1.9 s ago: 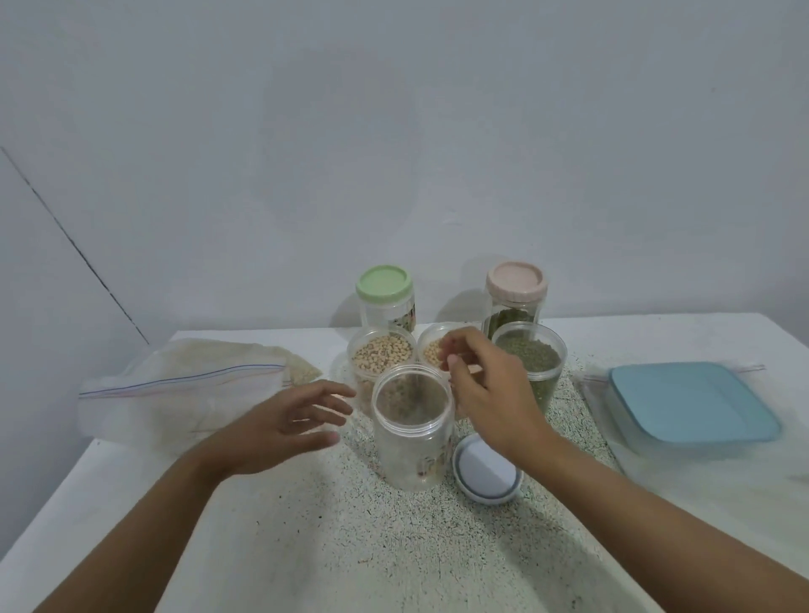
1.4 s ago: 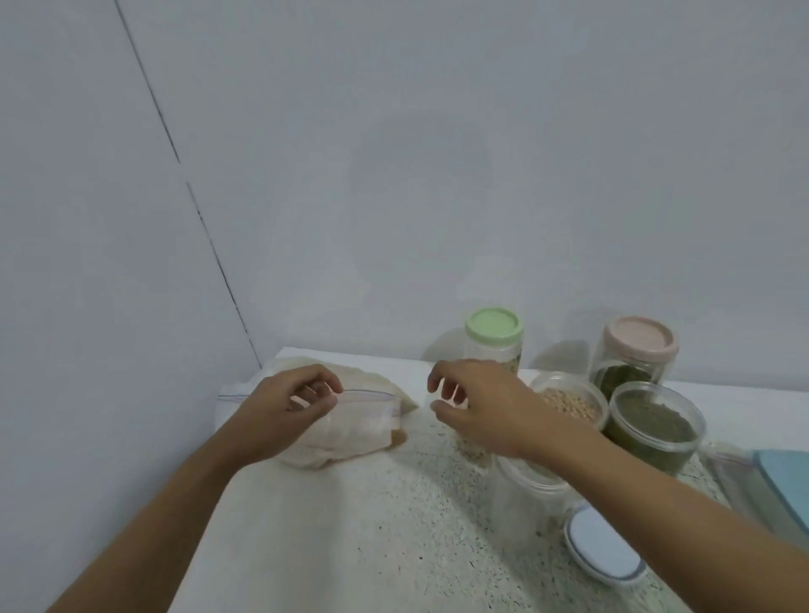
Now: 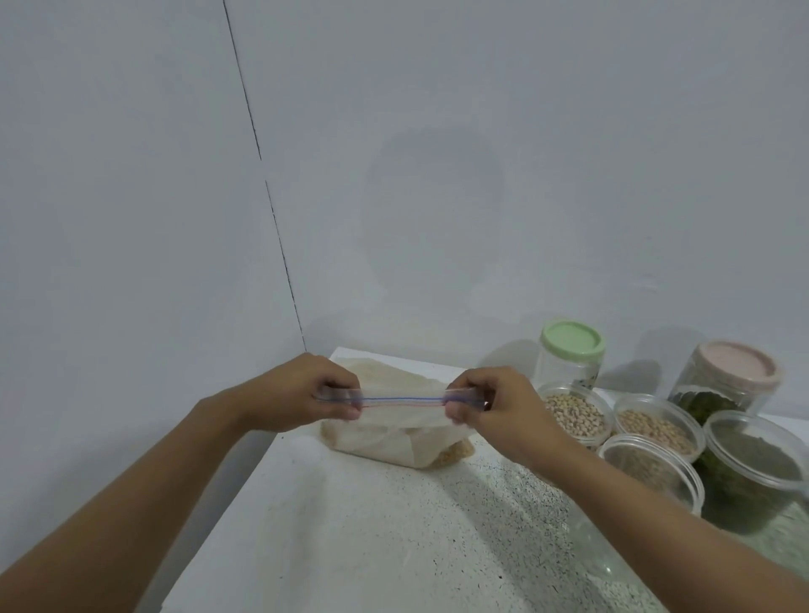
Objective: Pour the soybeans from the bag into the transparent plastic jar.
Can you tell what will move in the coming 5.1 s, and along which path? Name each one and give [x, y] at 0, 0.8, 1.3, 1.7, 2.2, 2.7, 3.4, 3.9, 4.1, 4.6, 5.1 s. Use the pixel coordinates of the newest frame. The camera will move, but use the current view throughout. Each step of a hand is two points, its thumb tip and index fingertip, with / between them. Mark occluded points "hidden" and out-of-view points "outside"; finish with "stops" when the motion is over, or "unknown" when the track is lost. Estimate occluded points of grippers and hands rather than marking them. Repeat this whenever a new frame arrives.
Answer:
clear zip bag of soybeans: [397, 423] [415, 472] [490, 510] [501, 517] [502, 528] [505, 521] [510, 491] [521, 510] [524, 514] [528, 522] [544, 512]
left hand: [360, 413]/[351, 417] [429, 378]/[422, 389] [484, 408]/[475, 420] [516, 419]/[510, 427] [507, 433]/[506, 447] [510, 425]/[506, 445] [427, 418]/[416, 437] [465, 442]/[461, 461] [472, 451]/[469, 467] [480, 410]/[474, 435] [482, 382]/[495, 381]
right hand: [450, 409]/[448, 409] [485, 332]/[482, 328] [498, 345]/[493, 334] [507, 389]/[504, 401] [506, 443]/[509, 423] [515, 442]/[525, 430] [581, 437]/[551, 391] [484, 371]/[512, 398] [497, 378]/[521, 390] [502, 354]/[518, 383] [513, 326]/[522, 367]

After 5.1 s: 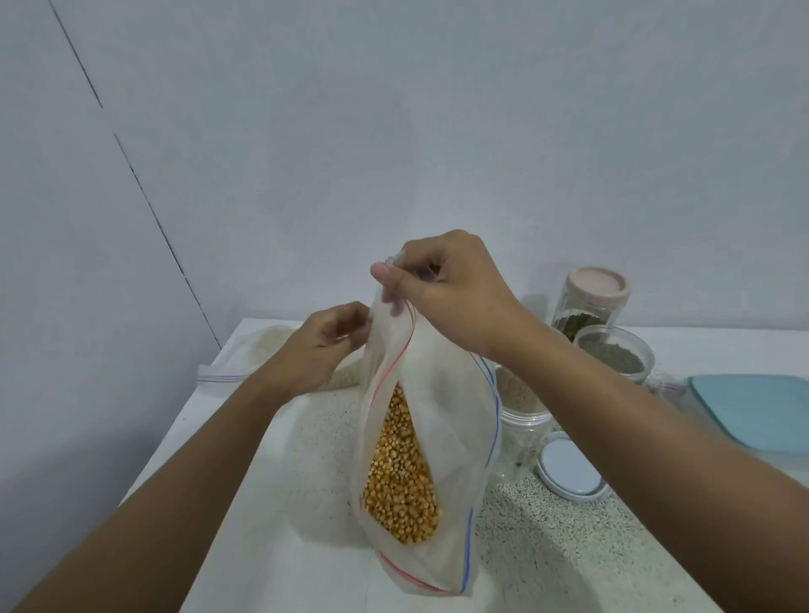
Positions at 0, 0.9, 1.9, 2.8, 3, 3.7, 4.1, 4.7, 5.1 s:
clear zip bag of soybeans: [423, 436] [373, 389] [381, 402] [368, 338] [373, 313] [388, 249] [402, 248] [427, 256] [436, 258]
left hand: [371, 330]/[385, 327] [298, 347]/[306, 350] [269, 381]/[291, 380] [235, 250]/[238, 248] [236, 216]/[240, 212] [246, 127]/[255, 119] [268, 108]/[276, 104] [297, 102]/[301, 99] [314, 97]/[312, 97]
right hand: [378, 266]/[390, 305] [362, 257]/[366, 291] [379, 293]/[389, 307] [410, 191]/[406, 210] [423, 153]/[419, 176] [474, 74]/[466, 98] [515, 94]/[506, 117] [555, 112]/[546, 135] [568, 128]/[564, 149]

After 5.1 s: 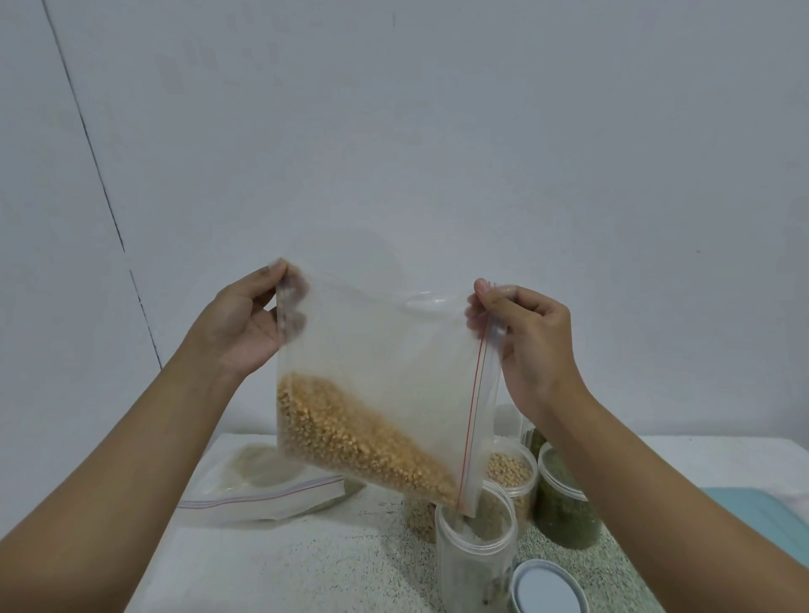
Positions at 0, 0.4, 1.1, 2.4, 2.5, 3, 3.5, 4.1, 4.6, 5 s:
clear zip bag of soybeans: [383, 388] [391, 391] [398, 389] [399, 389] [399, 387] [399, 388] [401, 387] [402, 383] stops
left hand: [289, 265]/[288, 265] [301, 265]/[299, 265] [307, 256]/[302, 255] [310, 255]/[306, 251] [310, 254]/[306, 249] [309, 251]/[306, 247] [314, 249]/[309, 246] [315, 246]/[310, 243] stops
right hand: [478, 290]/[476, 305] [485, 295]/[486, 315] [494, 298]/[500, 314] [499, 301]/[499, 317] [500, 301]/[500, 317] [500, 303]/[503, 319] [504, 304]/[509, 319] [503, 298]/[504, 312] stops

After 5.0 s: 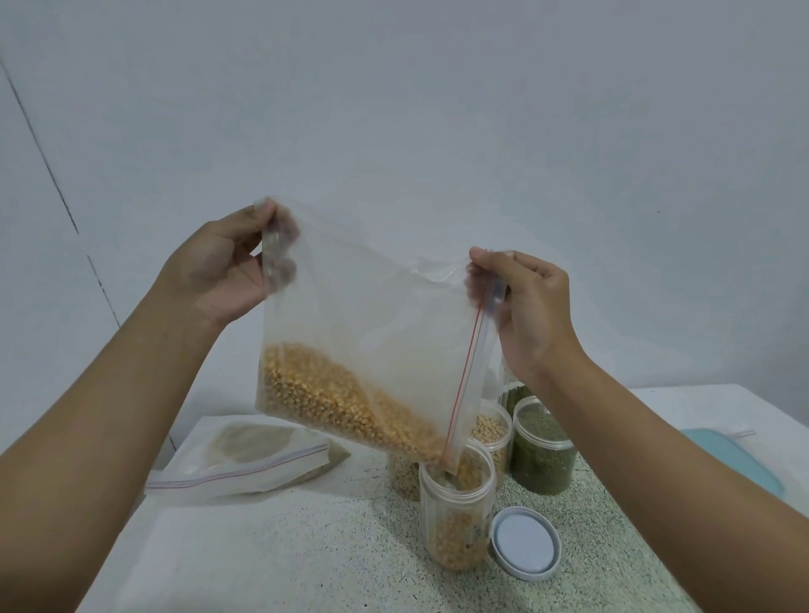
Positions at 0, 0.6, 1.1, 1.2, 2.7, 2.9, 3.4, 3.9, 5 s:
left hand: [278, 208]/[272, 205] [284, 201]/[279, 198] [285, 197]/[282, 191] [288, 201]/[286, 196] [284, 198]/[279, 193] [286, 198]/[282, 195] [292, 196]/[288, 190] [293, 192]/[288, 189] [287, 185]/[286, 179]

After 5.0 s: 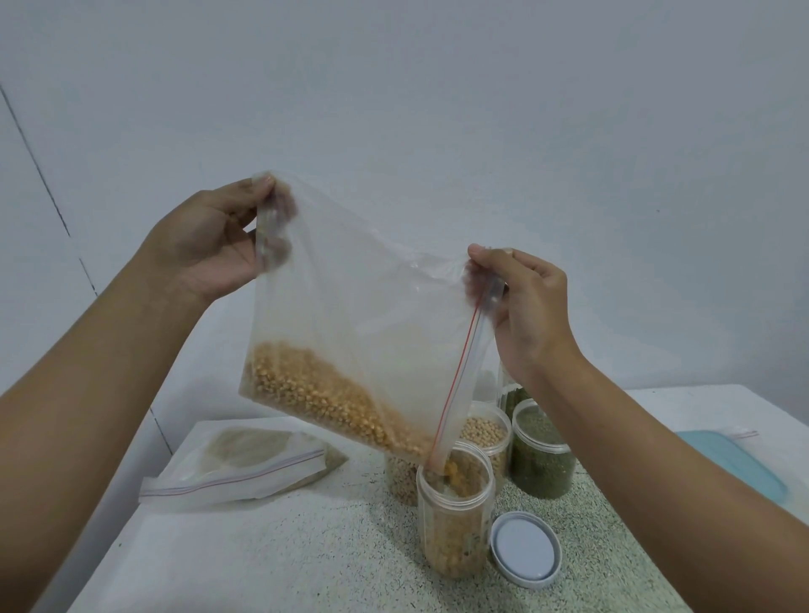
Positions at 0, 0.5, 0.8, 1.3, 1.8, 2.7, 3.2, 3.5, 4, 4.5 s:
clear zip bag of soybeans: [364, 334] [363, 333] [365, 333] [364, 333] [366, 332] [370, 330] [385, 328] stops
left hand: [278, 187]/[276, 181] [275, 185]/[274, 181] [279, 185]/[280, 180] [280, 180]/[279, 178] [281, 178]/[278, 173] [288, 183]/[289, 179] [301, 183]/[300, 179] [308, 184]/[311, 182] [314, 182]/[320, 183] [313, 182]/[320, 182]
right hand: [469, 255]/[473, 268] [469, 254]/[471, 271] [472, 257]/[476, 273] [473, 258]/[476, 271] [476, 254]/[476, 266] [479, 256]/[482, 269] [492, 252]/[496, 264] [497, 257]/[500, 266] [495, 259]/[498, 267] [491, 257]/[497, 271]

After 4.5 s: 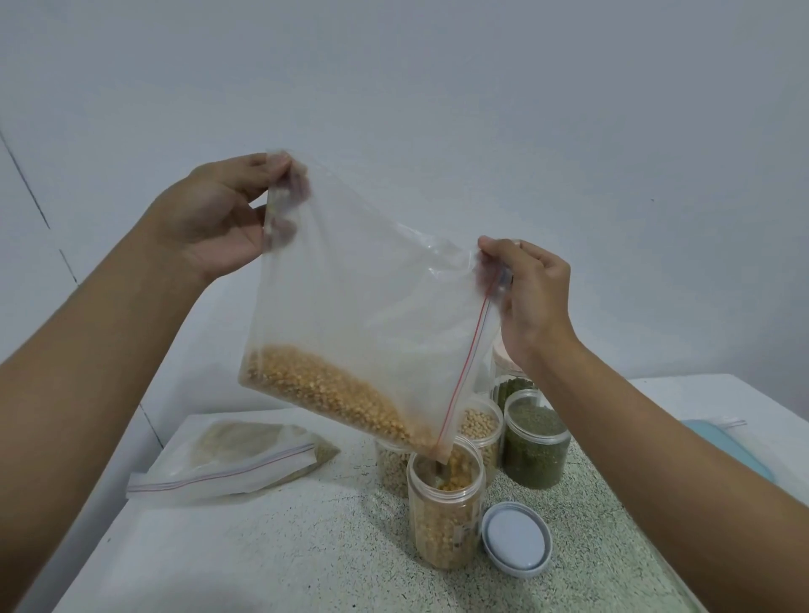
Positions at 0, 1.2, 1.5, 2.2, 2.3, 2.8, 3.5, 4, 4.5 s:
left hand: [294, 167]/[300, 168] [292, 168]/[301, 170] [291, 167]/[302, 169] [302, 166]/[315, 168] [301, 166]/[315, 171] [292, 168]/[303, 171] [293, 160]/[304, 162] [300, 151]/[311, 156] [304, 150]/[317, 157]

